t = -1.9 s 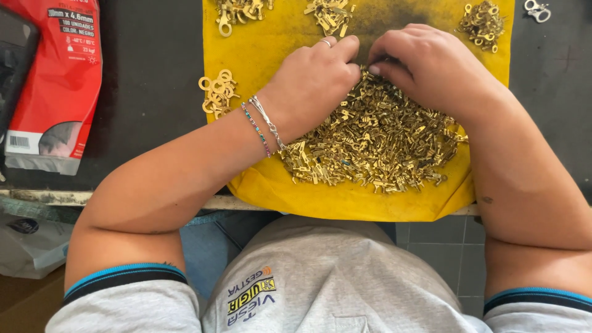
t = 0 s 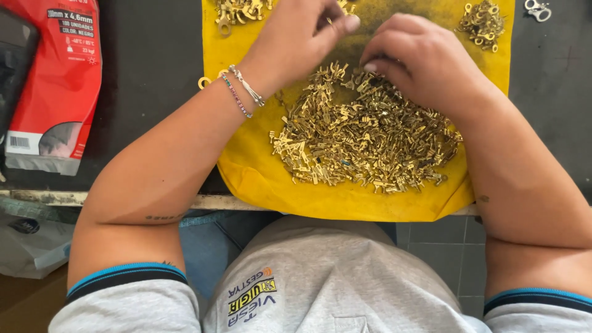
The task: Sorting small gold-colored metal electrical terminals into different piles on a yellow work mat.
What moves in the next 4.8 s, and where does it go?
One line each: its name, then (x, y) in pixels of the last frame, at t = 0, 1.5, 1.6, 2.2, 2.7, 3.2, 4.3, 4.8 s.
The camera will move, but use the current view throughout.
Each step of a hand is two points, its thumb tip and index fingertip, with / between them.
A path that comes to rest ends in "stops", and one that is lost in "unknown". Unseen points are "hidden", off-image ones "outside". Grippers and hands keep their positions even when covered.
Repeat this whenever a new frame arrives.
gold spade terminal: hidden (364, 77) (364, 76) (365, 40) (341, 29) stops
left hand: (356, 24)/(344, 20) (343, 26)/(338, 20) (344, 33)/(336, 28) (354, 40)/(341, 44) (332, 37)/(324, 33) (313, 72)/(322, 77) unknown
right hand: (365, 65)/(368, 58) (372, 78)/(375, 66) (372, 78)/(374, 68) (378, 47)/(379, 37) (351, 86)/(342, 77) (346, 86)/(345, 73) (360, 77)/(361, 66) (365, 76)/(363, 72)

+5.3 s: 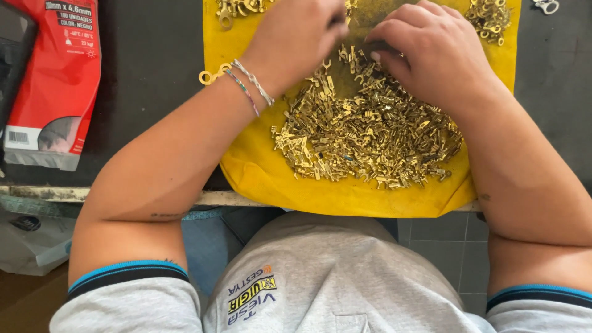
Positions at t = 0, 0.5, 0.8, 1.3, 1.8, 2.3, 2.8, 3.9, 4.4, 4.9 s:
left hand: (347, 29)/(336, 29) (337, 30)/(327, 20) (321, 132)/(338, 74) (351, 116)/(366, 92) (333, 121)/(351, 97) (339, 105)/(346, 98) (331, 100)/(335, 95) (376, 159)/(413, 102) (387, 125)/(414, 97) (389, 110)/(396, 87)
right hand: (374, 53)/(371, 37) (344, 105)/(335, 85) (363, 127)/(364, 100) (395, 132)/(389, 120) (401, 133)/(385, 113) (396, 130)/(384, 114) (362, 133)/(357, 125) (445, 68)/(440, 41) (438, 76)/(431, 60) (427, 97)/(424, 84)

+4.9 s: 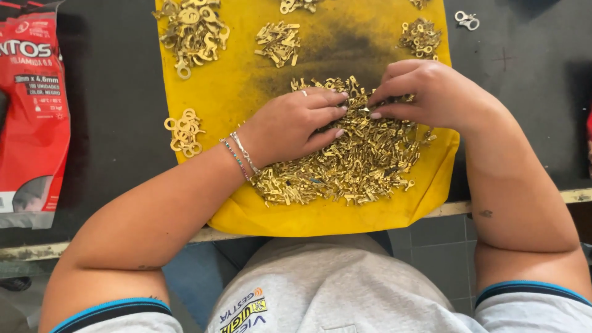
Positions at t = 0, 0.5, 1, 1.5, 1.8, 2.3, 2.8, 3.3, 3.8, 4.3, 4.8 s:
small gold ring terminal: (368, 109) (370, 103) (433, 35) hidden hidden hidden hidden hidden hidden hidden hidden
left hand: (341, 134)/(345, 112) (341, 133)/(345, 111) (339, 134)/(345, 113) (336, 128)/(350, 111) (329, 117)/(346, 109) (337, 129)/(339, 120) (331, 113)/(342, 107) (317, 133)/(329, 129) (329, 123)/(329, 118) (329, 95)/(338, 85) (316, 79)/(331, 78)
right hand: (375, 117)/(371, 106) (375, 110)/(375, 103) (443, 32)/(449, 27) (411, 68)/(416, 57) (364, 158)/(356, 142) (376, 140)/(370, 123) (384, 138)/(373, 125) (361, 155)/(350, 137) (349, 170)/(336, 145) (357, 164)/(359, 142) (368, 157)/(355, 135)

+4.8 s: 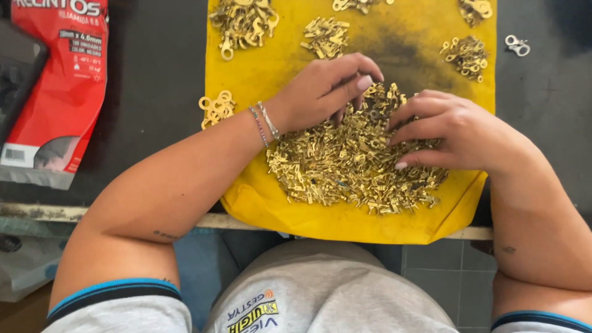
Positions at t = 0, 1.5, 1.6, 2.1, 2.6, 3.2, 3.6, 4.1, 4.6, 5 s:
gold spade terminal: hidden hidden hidden hidden hidden hidden hidden hidden (365, 154) (374, 142)
left hand: (367, 80)/(380, 81) (346, 109)/(367, 89) (349, 106)/(367, 87) (356, 148)/(357, 131) (344, 170)/(357, 148) (347, 175)/(351, 149) (334, 175)/(342, 157) (339, 157)/(342, 152) (352, 174)/(357, 147) (372, 142)/(362, 135)
right hand: (402, 167)/(391, 144) (392, 156)/(387, 134) (393, 150)/(389, 135) (388, 156)/(386, 140) (387, 170)/(381, 154) (374, 164)/(381, 149) (369, 170)/(368, 154) (367, 167)/(375, 155) (371, 159)/(374, 152) (377, 147)/(378, 140)

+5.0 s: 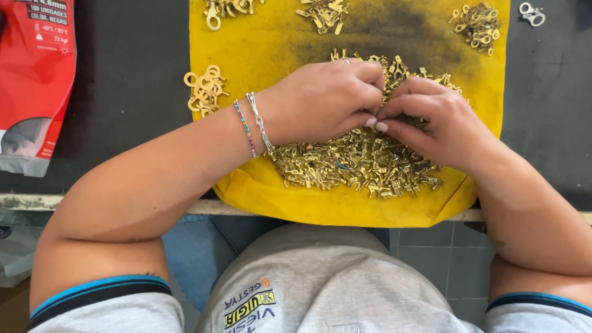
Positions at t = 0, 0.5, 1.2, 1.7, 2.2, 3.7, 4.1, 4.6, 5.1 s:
left hand: (374, 121)/(363, 114) (330, 10)/(317, 9) (364, 144)/(355, 119) unknown
right hand: (379, 127)/(380, 120) (378, 130)/(383, 124) (375, 127)/(375, 119) (371, 126)/(366, 112) (372, 121)/(372, 117) (374, 126)/(379, 121) (372, 129)/(380, 119) (386, 115)/(389, 106) (397, 124)/(401, 114)

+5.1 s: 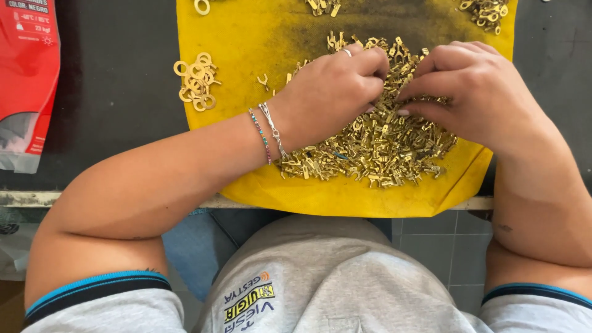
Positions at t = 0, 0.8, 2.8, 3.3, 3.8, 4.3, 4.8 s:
gold spade terminal: hidden hidden hidden hidden (372, 113) (384, 46) hidden
left hand: (365, 99)/(356, 95) (366, 96)/(368, 99) (399, 59)/(387, 49) outside/(302, 21) outside/(318, 8) (386, 50)/(354, 62) outside/(293, 12)
right hand: (399, 110)/(403, 100) (413, 93)/(417, 82) (408, 80)/(417, 73) (379, 122)/(394, 108) (381, 122)/(391, 111) (390, 100)/(408, 76) (383, 119)/(391, 109)

